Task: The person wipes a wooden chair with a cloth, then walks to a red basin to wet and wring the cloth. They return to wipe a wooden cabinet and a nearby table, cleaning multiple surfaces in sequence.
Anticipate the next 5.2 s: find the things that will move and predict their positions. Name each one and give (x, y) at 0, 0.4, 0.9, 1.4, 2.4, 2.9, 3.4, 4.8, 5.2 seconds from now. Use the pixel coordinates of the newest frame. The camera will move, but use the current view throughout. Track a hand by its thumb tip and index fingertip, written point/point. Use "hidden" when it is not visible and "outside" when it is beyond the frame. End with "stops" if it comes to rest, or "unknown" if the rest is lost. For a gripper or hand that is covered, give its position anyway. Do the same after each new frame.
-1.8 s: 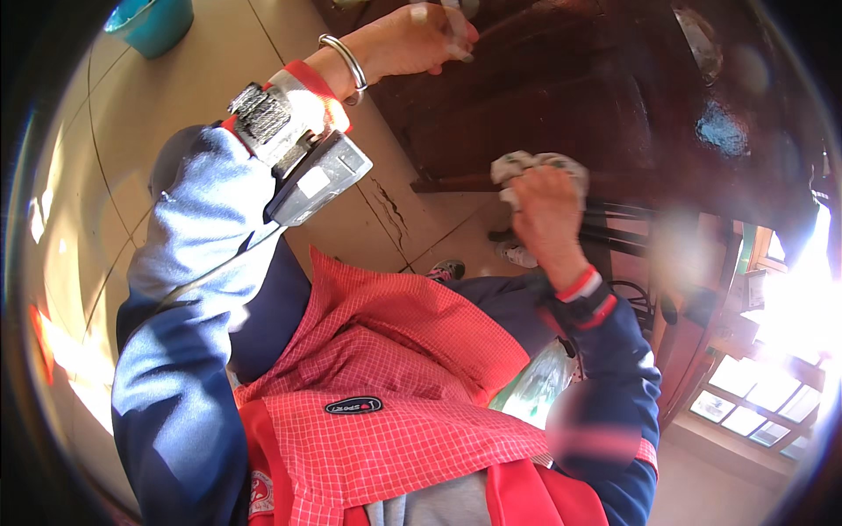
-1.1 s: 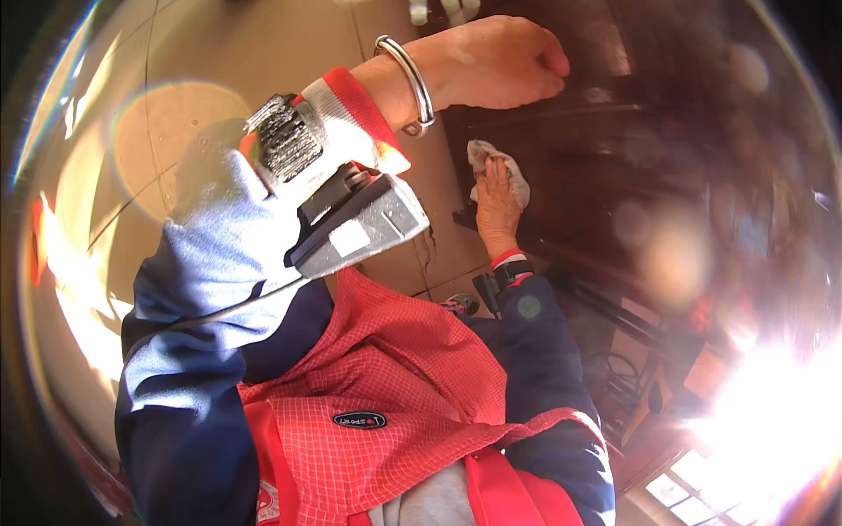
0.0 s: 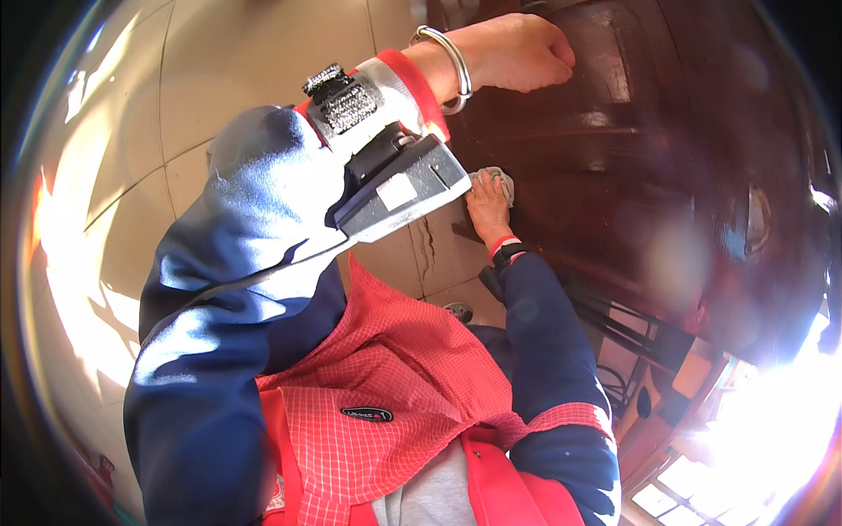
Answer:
white cleaning cloth: (495, 183) (469, 131) (477, 251) (478, 191) (455, 220) (455, 265) (463, 227) (616, 279) (576, 179)
left hand: (566, 74)/(563, 70) (568, 63)/(563, 60) (576, 74)/(579, 77) (583, 67)/(578, 67) (596, 71)/(593, 71) (590, 78)/(588, 78) (580, 92)/(568, 90) (359, 297)/(354, 293) (318, 279)/(315, 277)
right hand: (471, 201)/(472, 190) (443, 151)/(444, 137) (464, 267)/(468, 260) (460, 191)/(465, 182) (465, 217)/(475, 203) (469, 261)/(465, 259) (477, 233)/(474, 224) (607, 306)/(612, 291) (566, 211)/(593, 189)

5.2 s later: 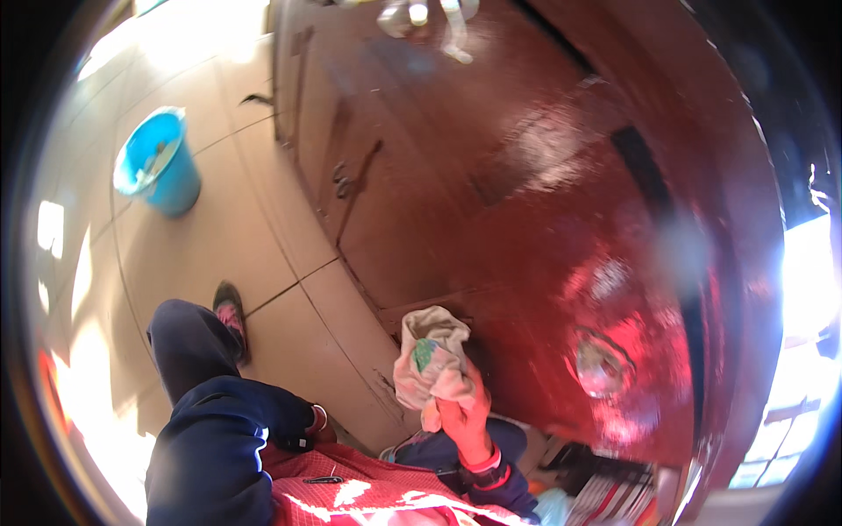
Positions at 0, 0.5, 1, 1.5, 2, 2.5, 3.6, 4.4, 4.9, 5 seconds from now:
white cleaning cloth: (432, 359) (499, 435) outside (679, 386) (584, 229) (398, 2) (448, 88) (392, 34) (340, 71) (328, 109)
left hand: (312, 451)/(310, 449) (224, 383)/(225, 382) (217, 371)/(221, 374) (236, 377)/(237, 374) (276, 319)/(282, 305) (288, 294)/(307, 278) stops
right hand: (433, 390)/(448, 363) (471, 471)/(494, 463) unknown

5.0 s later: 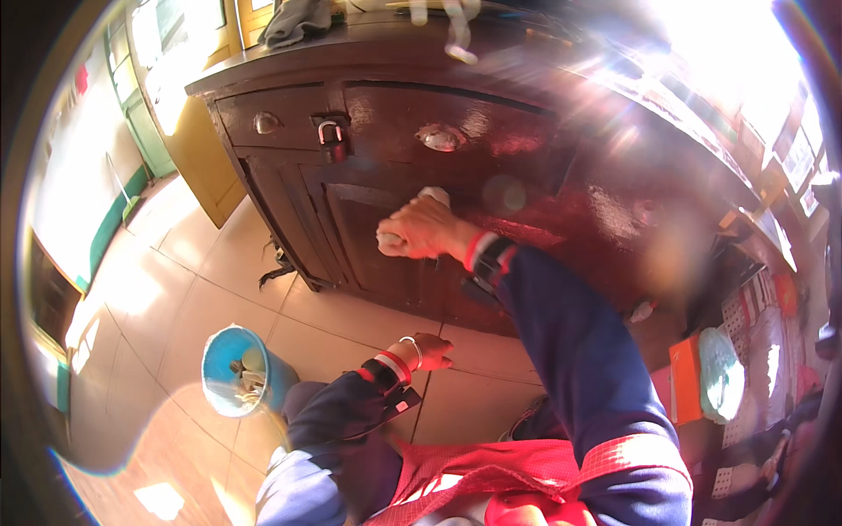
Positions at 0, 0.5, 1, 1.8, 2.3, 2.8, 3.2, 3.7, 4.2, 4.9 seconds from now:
white cleaning cloth: (408, 224) (454, 145) (482, 153) (475, 148) (483, 205) (433, 116) (406, 108) (547, 146) (415, 108) (552, 161)
right hand: (399, 244)/(399, 240) (451, 164)/(439, 138) (487, 184)/(469, 145) (478, 165)/(457, 128) (487, 223)/(467, 192) (423, 141)/(402, 114) (387, 127)/(371, 99) (545, 151)/(548, 112) (389, 111)/(388, 95) (555, 167)/(554, 137)

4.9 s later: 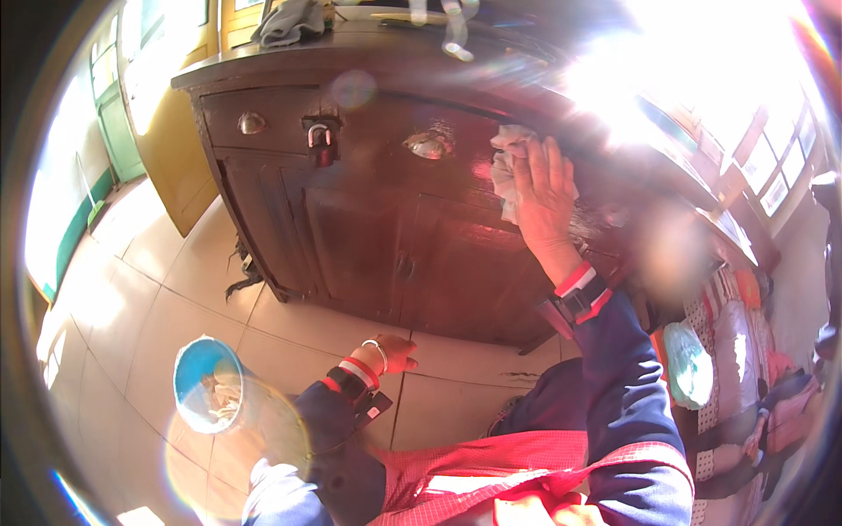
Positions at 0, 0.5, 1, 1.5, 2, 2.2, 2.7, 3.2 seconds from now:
white cleaning cloth: (518, 171) (429, 212) (375, 210) (388, 191) (438, 211) (533, 233) (612, 272) (579, 257)
right hand: (520, 177)/(521, 148) (422, 233)/(406, 215) (370, 223)/(360, 202) (393, 211)/(379, 194) (438, 229)/(428, 214) (527, 256)/(513, 240) (626, 266)/(636, 260) (570, 268)/(584, 247)

